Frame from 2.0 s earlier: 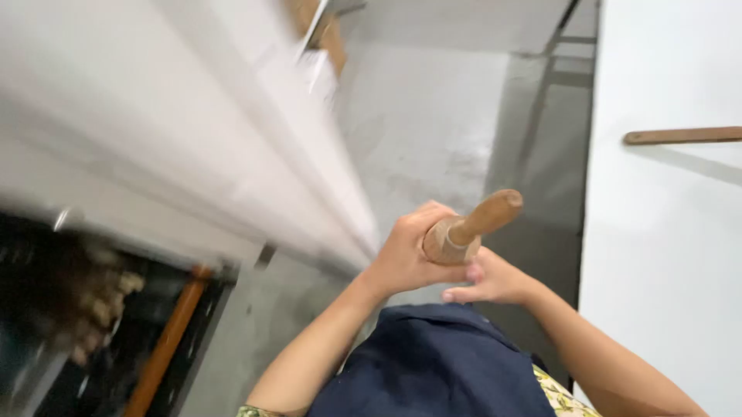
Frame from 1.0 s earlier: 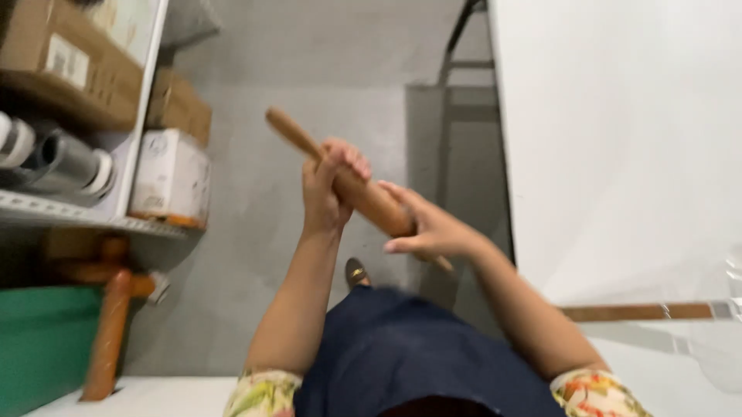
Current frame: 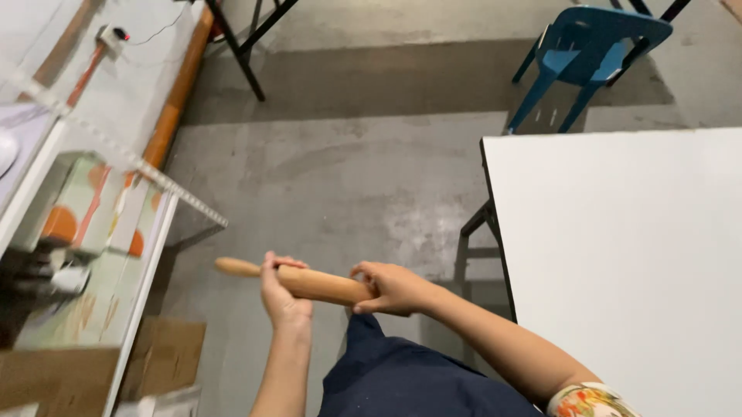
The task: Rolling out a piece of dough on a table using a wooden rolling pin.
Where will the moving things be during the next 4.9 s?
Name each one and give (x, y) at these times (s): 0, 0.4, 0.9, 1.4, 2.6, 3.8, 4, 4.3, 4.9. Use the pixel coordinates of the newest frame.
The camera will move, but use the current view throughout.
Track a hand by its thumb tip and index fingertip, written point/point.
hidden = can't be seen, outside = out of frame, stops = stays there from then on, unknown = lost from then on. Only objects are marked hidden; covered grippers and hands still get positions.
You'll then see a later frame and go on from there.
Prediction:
wooden rolling pin: (325, 287) (368, 114) (431, 70) outside outside outside outside outside outside
left hand: (268, 255)/(280, 266) (330, 92)/(332, 97) (428, 62)/(440, 44) (497, 15)/(500, 13) outside outside outside outside outside
right hand: (358, 314)/(353, 279) (378, 142)/(387, 131) (437, 83)/(443, 74) outside outside outside outside outside outside

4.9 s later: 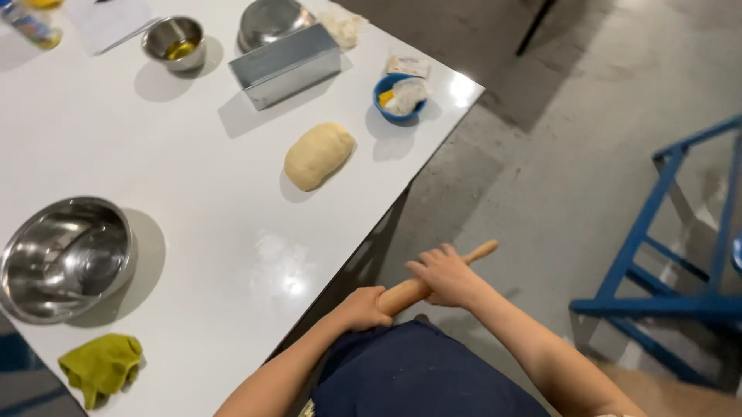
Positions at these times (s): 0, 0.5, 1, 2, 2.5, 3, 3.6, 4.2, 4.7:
wooden rolling pin: (408, 293) (415, 167) (340, 93) (237, 153) (244, 135) (245, 141) (241, 147) (232, 152) (196, 150)
left hand: (388, 323)/(384, 300) (403, 193)/(395, 200) (335, 133)/(334, 159) (270, 171)/(290, 186) (273, 152)/(291, 172) (274, 157)/(293, 174) (273, 163)/(294, 176) (260, 170)/(280, 185) (218, 171)/(236, 187)
right hand: (428, 294)/(414, 268) (413, 173)/(404, 160) (355, 85)/(329, 60) (352, 41)/(345, 46) (343, 43)/(343, 44) (348, 49)/(349, 48) (344, 45)/(344, 47) (324, 8)/(324, 9) (231, 36)/(231, 33)

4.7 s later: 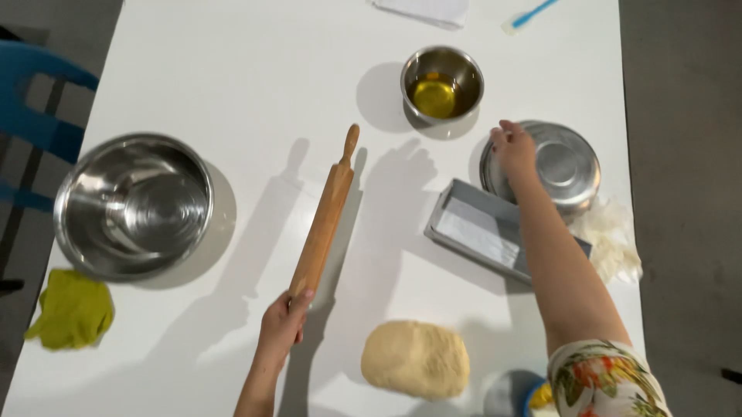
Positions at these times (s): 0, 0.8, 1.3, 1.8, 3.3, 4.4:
wooden rolling pin: (322, 232) (321, 228) (330, 221) (340, 216) (337, 215) (332, 214)
small steel bowl of oil: (442, 86) (443, 104) (444, 107) (432, 106) stops
left hand: (310, 289)/(309, 308) (309, 285)/(311, 299) (317, 269)/(320, 286) (339, 271)/(334, 279) (317, 265)/(316, 267) (307, 263)/(314, 275)
right hand: (494, 134)/(498, 126) (472, 131)/(470, 128) (443, 129)/(452, 142) (356, 235)/(338, 214) (338, 220)/(329, 199) (420, 119)/(407, 145)

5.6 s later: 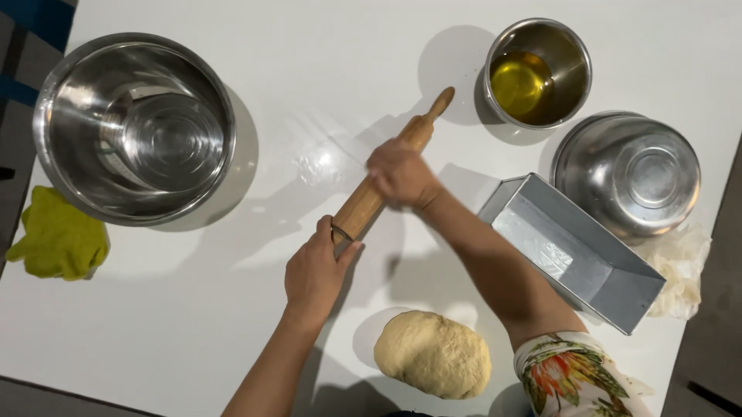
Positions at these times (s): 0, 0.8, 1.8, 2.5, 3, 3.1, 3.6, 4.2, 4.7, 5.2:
wooden rolling pin: (383, 180) (381, 181) (379, 177) (370, 197) (370, 213) (373, 212) (373, 212) (410, 334) (428, 351) (418, 341)
left hand: (357, 245)/(329, 225) (352, 232)/(331, 219) (340, 231)/(334, 230) (332, 263)/(311, 241) (338, 272)/(316, 255) (330, 264)/(329, 266) (327, 272)/(320, 255) (311, 348)/(310, 354) (385, 298)/(363, 298) (371, 286)/(358, 283)
right hand: (372, 176)/(372, 176) (403, 142)/(399, 140) (432, 167)/(402, 163) (329, 229)/(330, 218) (388, 165)/(388, 182) (386, 168)/(385, 180) (365, 199)/(366, 200) (499, 320)/(503, 325) (518, 379)/(513, 395) (505, 373)/(507, 382)

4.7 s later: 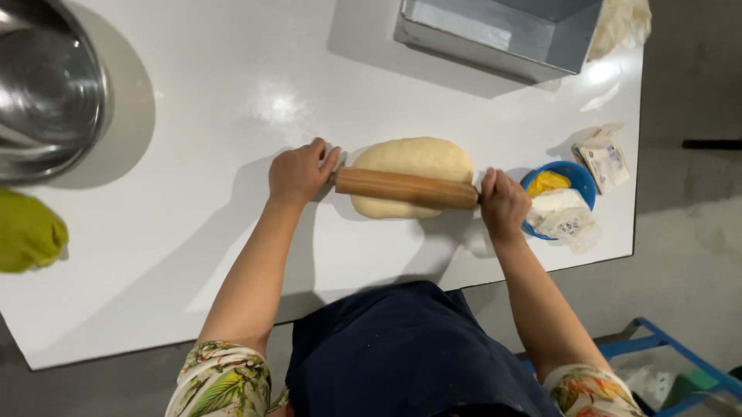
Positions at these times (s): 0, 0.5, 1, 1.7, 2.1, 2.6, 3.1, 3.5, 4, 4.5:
wooden rolling pin: (407, 189) (398, 188) (445, 170) (490, 179) (477, 183) stops
piece of dough: (410, 174) (410, 174) (410, 174) (423, 207) (424, 228) (338, 192) (341, 185) (345, 186) (345, 167) (340, 180)
left hand: (339, 151)/(320, 163) (323, 149)/(312, 154) (252, 119)/(248, 108) (439, 208)/(415, 202) (414, 265)/(404, 241) (312, 201)/(295, 185) (324, 176)/(311, 144) (327, 160)/(320, 133) (335, 165)/(325, 140) (332, 209)/(328, 178)
right hand: (492, 169)/(493, 186) (481, 171)/(487, 180) (535, 211)/(520, 220) (509, 248)/(498, 245) (474, 204)/(422, 189) (351, 185)/(341, 162) (331, 181)/(329, 145) (333, 165)/(330, 132) (340, 183)/(339, 150) (338, 226)/(338, 182)

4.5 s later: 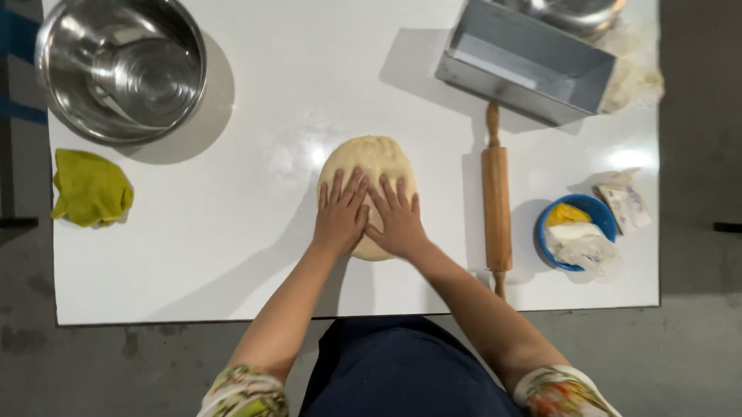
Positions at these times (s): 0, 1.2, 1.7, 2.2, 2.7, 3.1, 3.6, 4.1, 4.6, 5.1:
wooden rolling pin: (496, 208) (376, 216) (375, 197) (371, 152) (368, 123) (365, 100) (350, 66) (368, 138) (371, 85) (364, 131)
piece of dough: (370, 197) (377, 182) stops
metal loaf pan: (526, 63) (526, 63) (526, 63) (526, 63) (520, 55) (522, 53) (511, 44) (503, 39) (517, 46) (523, 62)
left hand: (363, 209)/(364, 180) (297, 208)/(286, 205) (291, 178)/(290, 172) (282, 131)/(283, 126) (279, 102)/(278, 97) (275, 73)/(273, 70) (263, 37)/(256, 32) (294, 97)/(291, 90) (293, 46)/(289, 38) (282, 110)/(279, 108)
right hand: (366, 225)/(372, 187) (408, 234)/(403, 196) (442, 155)/(448, 167) (442, 103)/(446, 114) (438, 73)/(441, 83) (434, 51)/(435, 62) (412, 18)/(423, 25) (449, 110)/(449, 120) (449, 46)/(447, 55) (434, 86)/(442, 99)

